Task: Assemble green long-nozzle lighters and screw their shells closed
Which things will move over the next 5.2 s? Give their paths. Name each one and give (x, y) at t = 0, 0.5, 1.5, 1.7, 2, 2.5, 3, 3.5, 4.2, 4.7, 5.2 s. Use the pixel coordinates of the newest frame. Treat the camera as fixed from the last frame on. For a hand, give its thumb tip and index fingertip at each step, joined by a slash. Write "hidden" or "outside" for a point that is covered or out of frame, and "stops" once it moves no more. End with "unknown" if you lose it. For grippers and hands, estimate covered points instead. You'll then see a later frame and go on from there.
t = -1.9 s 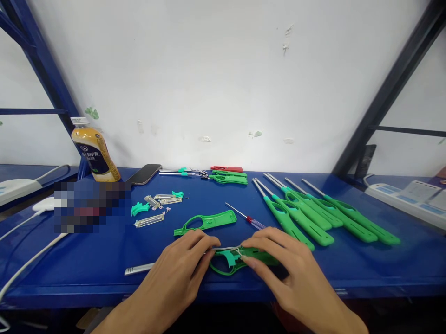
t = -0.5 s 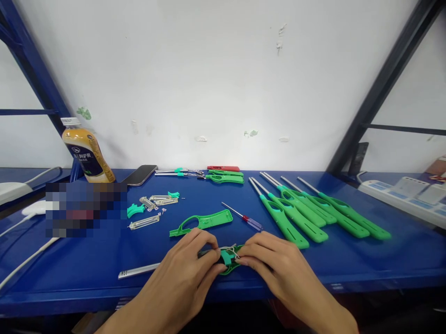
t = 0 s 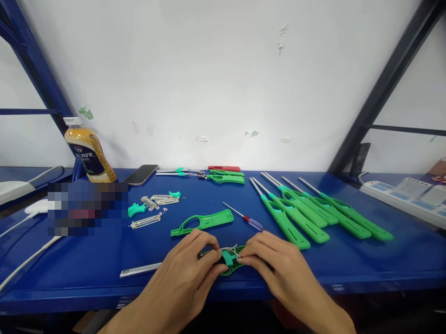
left hand: (221, 257)/(225, 263) (220, 260)/(230, 261) (221, 270)/(231, 264) (217, 268)/(232, 261) (216, 263)/(231, 261) (213, 251)/(229, 256) (207, 256)/(229, 258) (206, 253)/(228, 259) (201, 253)/(232, 258) (207, 252)/(227, 261) (220, 256)/(228, 262)
right hand: (242, 255)/(239, 264) (241, 258)/(239, 266) (242, 262)/(241, 269) (244, 263)/(240, 268) (242, 259)/(240, 266) (240, 256)/(239, 262) (237, 259)/(237, 267) (239, 261)/(234, 265) (238, 261)/(241, 269) (238, 262)/(237, 269) (242, 264)/(238, 272)

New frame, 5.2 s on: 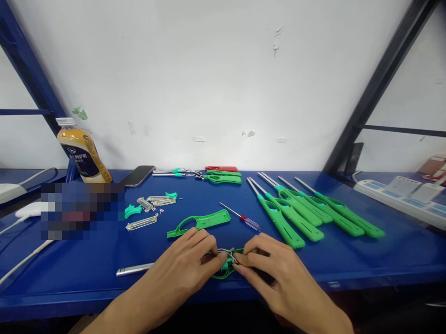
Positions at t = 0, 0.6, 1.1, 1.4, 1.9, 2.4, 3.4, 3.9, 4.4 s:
left hand: (216, 256)/(224, 263) (200, 255)/(220, 243) (190, 256)/(198, 267) (187, 255)/(195, 269) (196, 253)/(199, 263) (206, 247)/(217, 252) (205, 246)/(212, 254) (205, 249)/(215, 256) (205, 246)/(211, 256)
right hand: (239, 264)/(234, 272) (242, 254)/(236, 261) (236, 269)/(232, 262) (236, 269)/(231, 261) (234, 274)/(225, 257) stops

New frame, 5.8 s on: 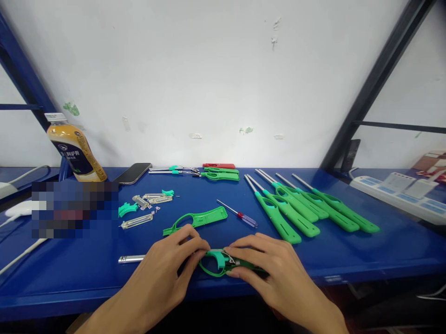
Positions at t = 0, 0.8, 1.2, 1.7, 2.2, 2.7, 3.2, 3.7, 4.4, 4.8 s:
clear fuel tank: (137, 221) (137, 221) (137, 221) (147, 219) (156, 217) (221, 274) (233, 246) (234, 244) (239, 248) (232, 256)
small white plastic valve lever: (153, 212) (153, 212) (153, 212) (153, 212) (153, 212) (153, 212) (151, 213) (150, 214) (212, 258) (215, 254)
left hand: (201, 247)/(213, 254) (198, 255)/(215, 253) (188, 255)/(211, 255) (157, 217)/(161, 212) (142, 220)/(152, 217) (217, 274)/(221, 247) (152, 211)/(153, 209) (150, 212)/(145, 219) (209, 258)/(211, 262) (204, 256)/(217, 259)
right hand: (229, 271)/(221, 256) (230, 271)/(223, 251) (230, 271)/(223, 255) (248, 254)/(246, 265) (247, 255)/(240, 249) (240, 272)/(231, 267) (248, 249)/(241, 247) (250, 248)/(240, 236) (249, 246)/(238, 244) (240, 255)/(230, 249)

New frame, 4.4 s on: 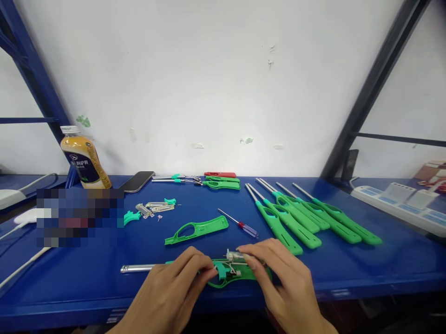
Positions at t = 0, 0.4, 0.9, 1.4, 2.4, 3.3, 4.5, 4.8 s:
clear fuel tank: (240, 258) (234, 266) (232, 272) (223, 291) (221, 292) (263, 248) (260, 251) (248, 263)
small white plastic valve lever: (215, 268) (217, 264) (216, 263) (206, 268) (206, 267) (262, 242) (255, 250) (238, 259)
left hand: (211, 268)/(214, 272) (207, 266)/(219, 269) (202, 265)/(215, 272) (183, 268)/(204, 274) (183, 266)/(204, 269) (211, 269)/(227, 263) (223, 257)/(234, 263) (223, 258)/(233, 265)
right hand: (251, 256)/(240, 253) (242, 265)/(232, 258) (237, 281)/(227, 266) (224, 300)/(214, 273) (221, 298)/(211, 275) (243, 248)/(255, 257) (258, 254)/(250, 255) (243, 260)/(244, 274)

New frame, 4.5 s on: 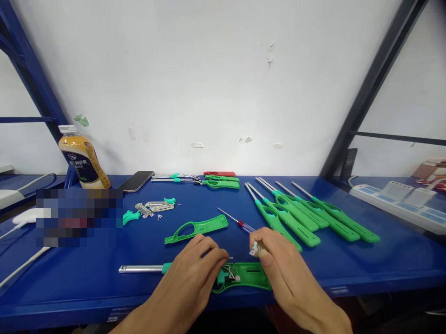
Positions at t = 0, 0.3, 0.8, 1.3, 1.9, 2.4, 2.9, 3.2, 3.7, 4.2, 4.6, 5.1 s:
clear fuel tank: (259, 250) (248, 261) (247, 261) (247, 264) (246, 265) (246, 266) (247, 262) (247, 264) (248, 259) (248, 264) stops
small white plastic valve lever: (254, 249) (237, 258) (237, 258) (237, 261) (235, 263) (235, 263) (234, 261) (234, 261) (236, 257) (236, 263) stops
left hand: (222, 255)/(233, 261) (222, 257)/(232, 264) (223, 258)/(233, 266) (223, 259)/(233, 269) (219, 263)/(232, 272) (221, 265)/(234, 269) (224, 261)/(232, 269) (225, 261)/(232, 271) (222, 272)/(228, 262) (221, 273)/(227, 264) (218, 273)/(228, 265) (214, 272)/(234, 271)
right hand: (257, 253)/(249, 253) (242, 259)/(243, 272) (240, 259)/(241, 272) (240, 264)/(244, 277) (239, 267)/(242, 279) (239, 266)/(241, 276) (242, 264)/(240, 272) (241, 266)/(238, 272) (243, 255)/(238, 259) (243, 259)/(239, 270) (243, 263)/(236, 270) (241, 264)/(236, 272)

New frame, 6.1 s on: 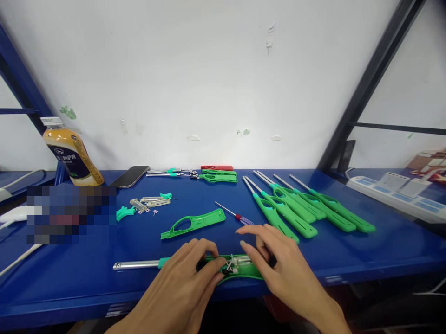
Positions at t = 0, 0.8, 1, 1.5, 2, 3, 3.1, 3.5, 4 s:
green lighter shell cover: (196, 221) (196, 221) (196, 221) (196, 221) (196, 221) (200, 214) (210, 228) (218, 245) (218, 256)
left hand: (213, 268)/(229, 266) (214, 270)/(235, 270) (213, 271)/(234, 272) (208, 268)/(233, 264) (200, 247)/(219, 238) (179, 221)/(183, 218) (183, 229)/(191, 226) (194, 233)/(204, 232) (185, 251)/(198, 251)
right hand: (246, 243)/(237, 234) (238, 249)/(230, 243) (239, 249)/(230, 244) (257, 239)/(241, 235) (261, 233)/(248, 229) (254, 246)/(249, 228) (255, 249)/(248, 230) (254, 250)/(245, 233) (246, 262)/(238, 247)

